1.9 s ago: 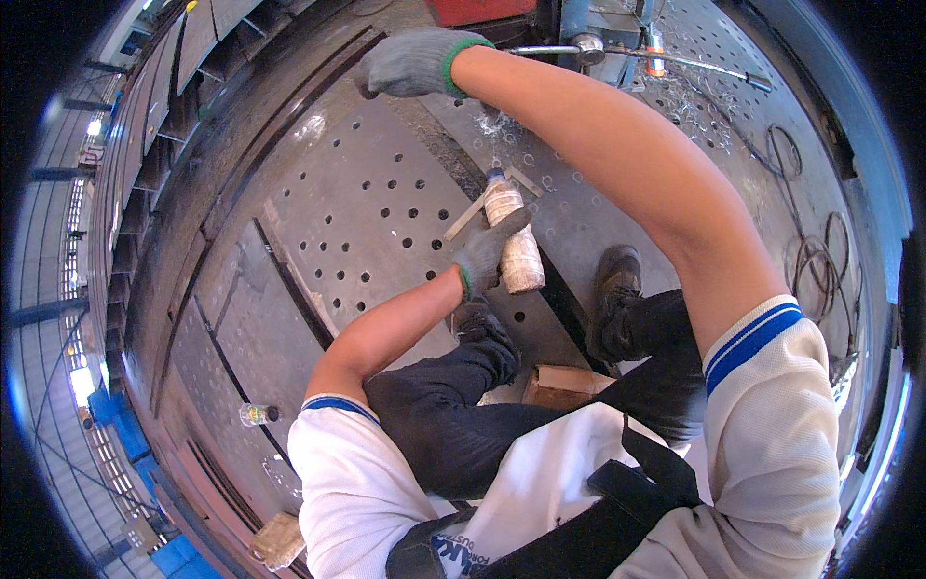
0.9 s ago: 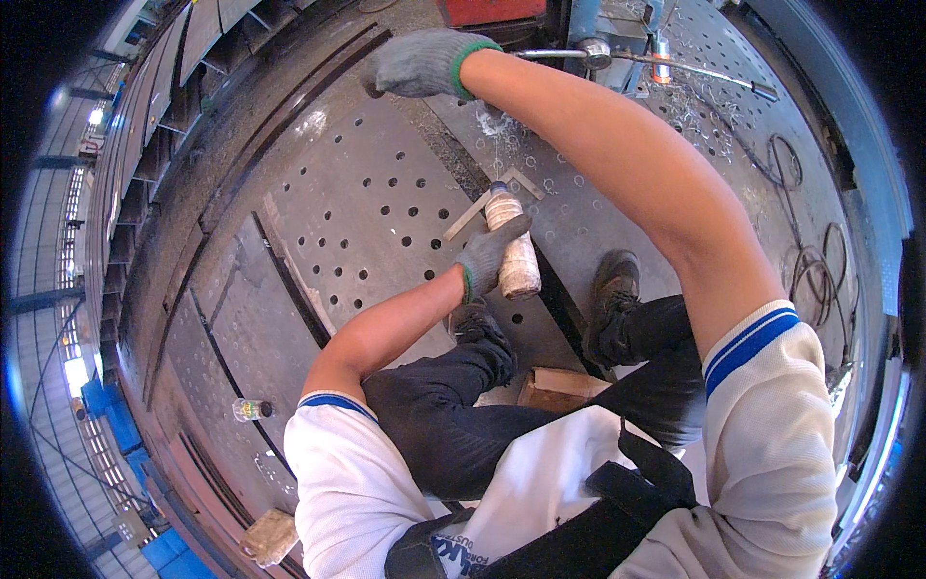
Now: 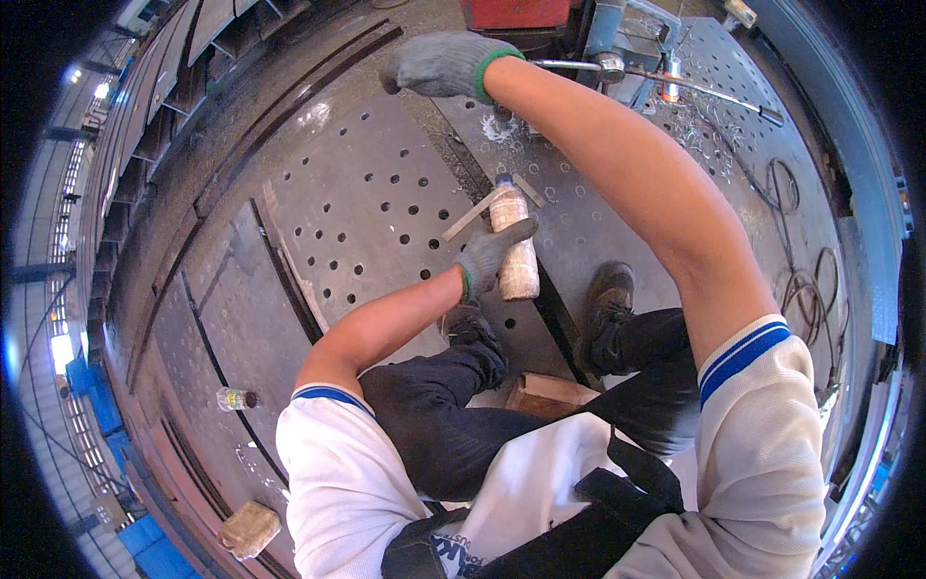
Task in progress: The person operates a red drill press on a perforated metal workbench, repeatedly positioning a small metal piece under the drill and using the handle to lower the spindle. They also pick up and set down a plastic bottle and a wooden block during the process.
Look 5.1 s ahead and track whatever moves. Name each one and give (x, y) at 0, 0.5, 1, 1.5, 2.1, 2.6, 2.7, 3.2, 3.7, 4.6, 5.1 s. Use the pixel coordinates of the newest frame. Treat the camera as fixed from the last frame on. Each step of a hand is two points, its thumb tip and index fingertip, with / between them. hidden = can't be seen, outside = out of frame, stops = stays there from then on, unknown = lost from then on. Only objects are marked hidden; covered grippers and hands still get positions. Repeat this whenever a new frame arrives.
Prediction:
right hand: (412, 74)/(393, 76) (408, 83)/(404, 81) (403, 86)/(405, 80) (409, 81)/(394, 83) (409, 84)/(409, 81) (415, 87)/(409, 85) (411, 89)/(411, 84) (415, 89)/(406, 87) (413, 86)/(401, 88) (419, 91)/(414, 86) (420, 95)/(421, 89)

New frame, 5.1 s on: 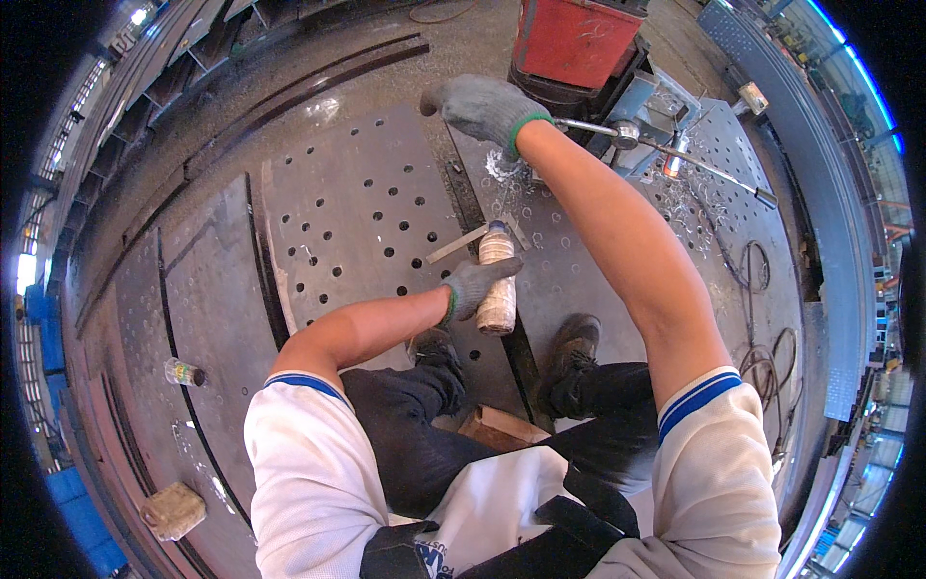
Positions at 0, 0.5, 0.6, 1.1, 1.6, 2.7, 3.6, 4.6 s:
plastic bottle with blue cap: (496, 281) (505, 277) (504, 276) (477, 272) (494, 223) (500, 217) (504, 234) (506, 236)
three-spoke drill feed handle: (625, 135) (626, 134) (624, 133) (621, 134) (607, 131) (611, 130) (604, 128) (601, 129)
left hand: (518, 264)/(508, 274) (526, 267)/(518, 265) (528, 264)/(520, 261) (492, 244)/(491, 242) (495, 262)/(500, 262) (498, 265)/(505, 266) (499, 264)/(507, 266) (506, 258)/(516, 262)
right hand: (448, 117)/(449, 112) (446, 113)/(443, 107) (447, 112)/(447, 105) (420, 117)/(421, 114) (394, 124)/(402, 120) (400, 124)/(403, 120) (391, 129)/(395, 123) (390, 131)/(394, 123)

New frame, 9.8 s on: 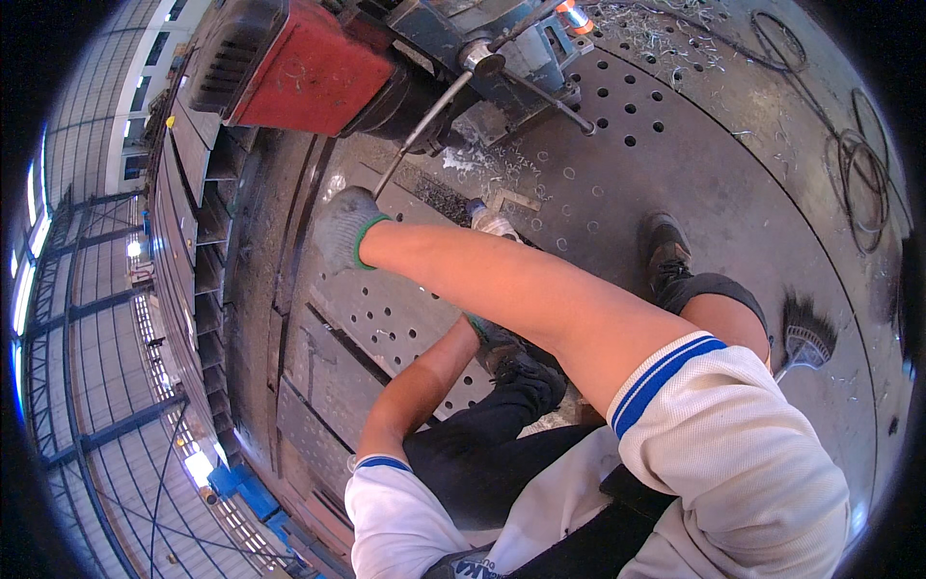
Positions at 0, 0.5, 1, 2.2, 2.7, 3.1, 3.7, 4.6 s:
plastic bottle with blue cap: (495, 227) (498, 233) (495, 231) (545, 286) (539, 304) (535, 306) (494, 221) (538, 302)
left hand: (517, 255)/(531, 245) (517, 255)/(530, 246) (519, 259)/(532, 250) (529, 258)/(531, 248) (530, 267)/(534, 256) (525, 265)/(535, 257) (519, 272)/(529, 265) (525, 263)/(536, 256)
right hand: (332, 262)/(335, 243) (333, 263)/(335, 243) (331, 264)/(334, 243) (353, 243)/(351, 232) (347, 245)/(349, 234) (348, 247)/(351, 236) (346, 255)/(347, 239) (354, 249)/(354, 237)

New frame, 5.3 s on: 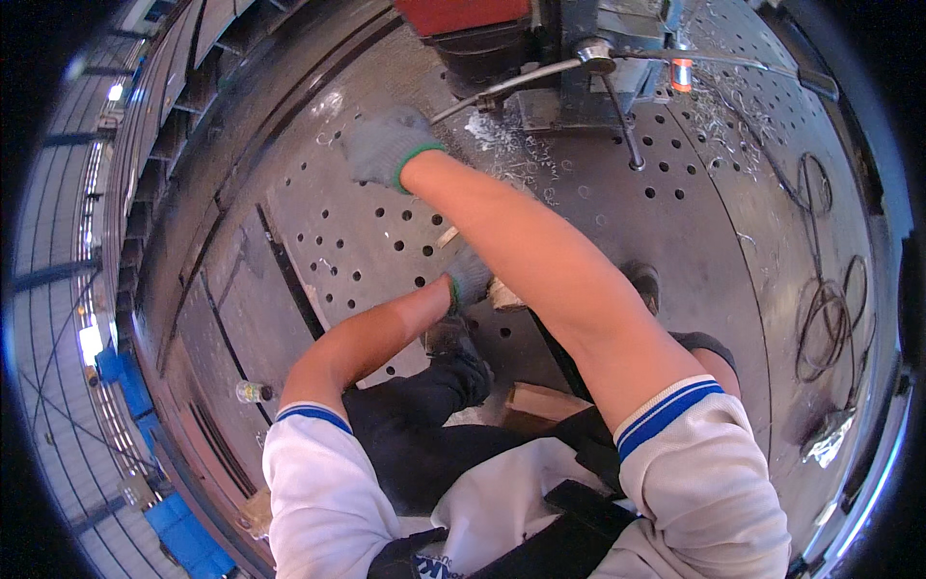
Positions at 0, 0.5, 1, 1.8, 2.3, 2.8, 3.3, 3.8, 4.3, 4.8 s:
plastic bottle with blue cap: (502, 292) (494, 204) (495, 205) (496, 201) (496, 189) (497, 294) (494, 294) (497, 193) stops

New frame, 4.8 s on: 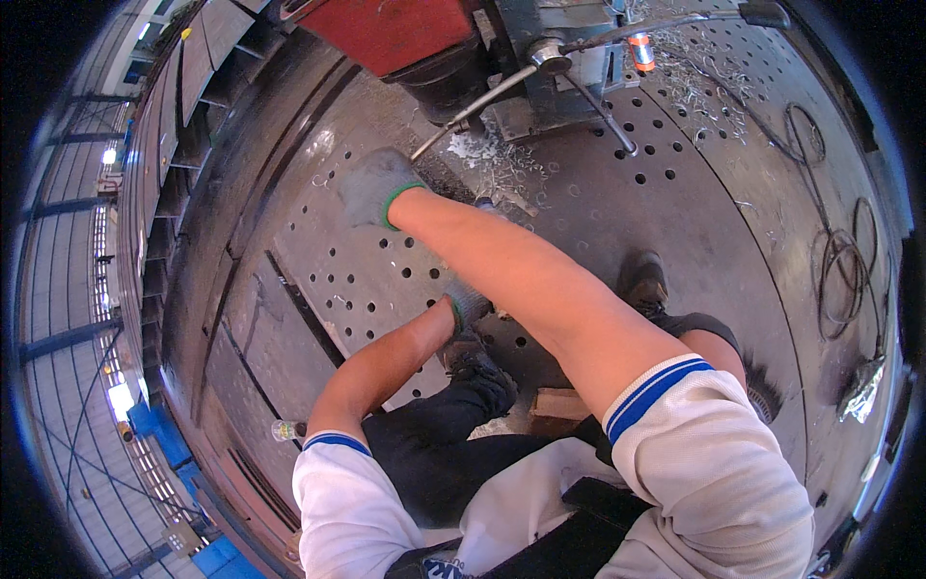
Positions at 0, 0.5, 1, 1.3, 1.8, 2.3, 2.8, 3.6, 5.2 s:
plastic bottle with blue cap: (488, 208) (513, 297) (520, 291) (515, 292) (517, 295) (515, 296) (515, 297) (515, 295) (543, 217)
left hand: (502, 262)/(514, 255) (509, 265)/(518, 252) (505, 252)/(513, 242) (507, 247)/(517, 241) (510, 250)/(520, 245) (508, 251)/(516, 243) (512, 254)/(518, 245) (509, 265)/(516, 257) (559, 201)/(552, 190)
right hand: (355, 207)/(361, 196) (363, 203)/(365, 194) (368, 202)/(366, 194) (369, 201)/(367, 193) (371, 201)/(370, 194) (367, 202)/(369, 195) (367, 205)/(370, 196) (366, 206)/(369, 198) (559, 233)/(551, 199)

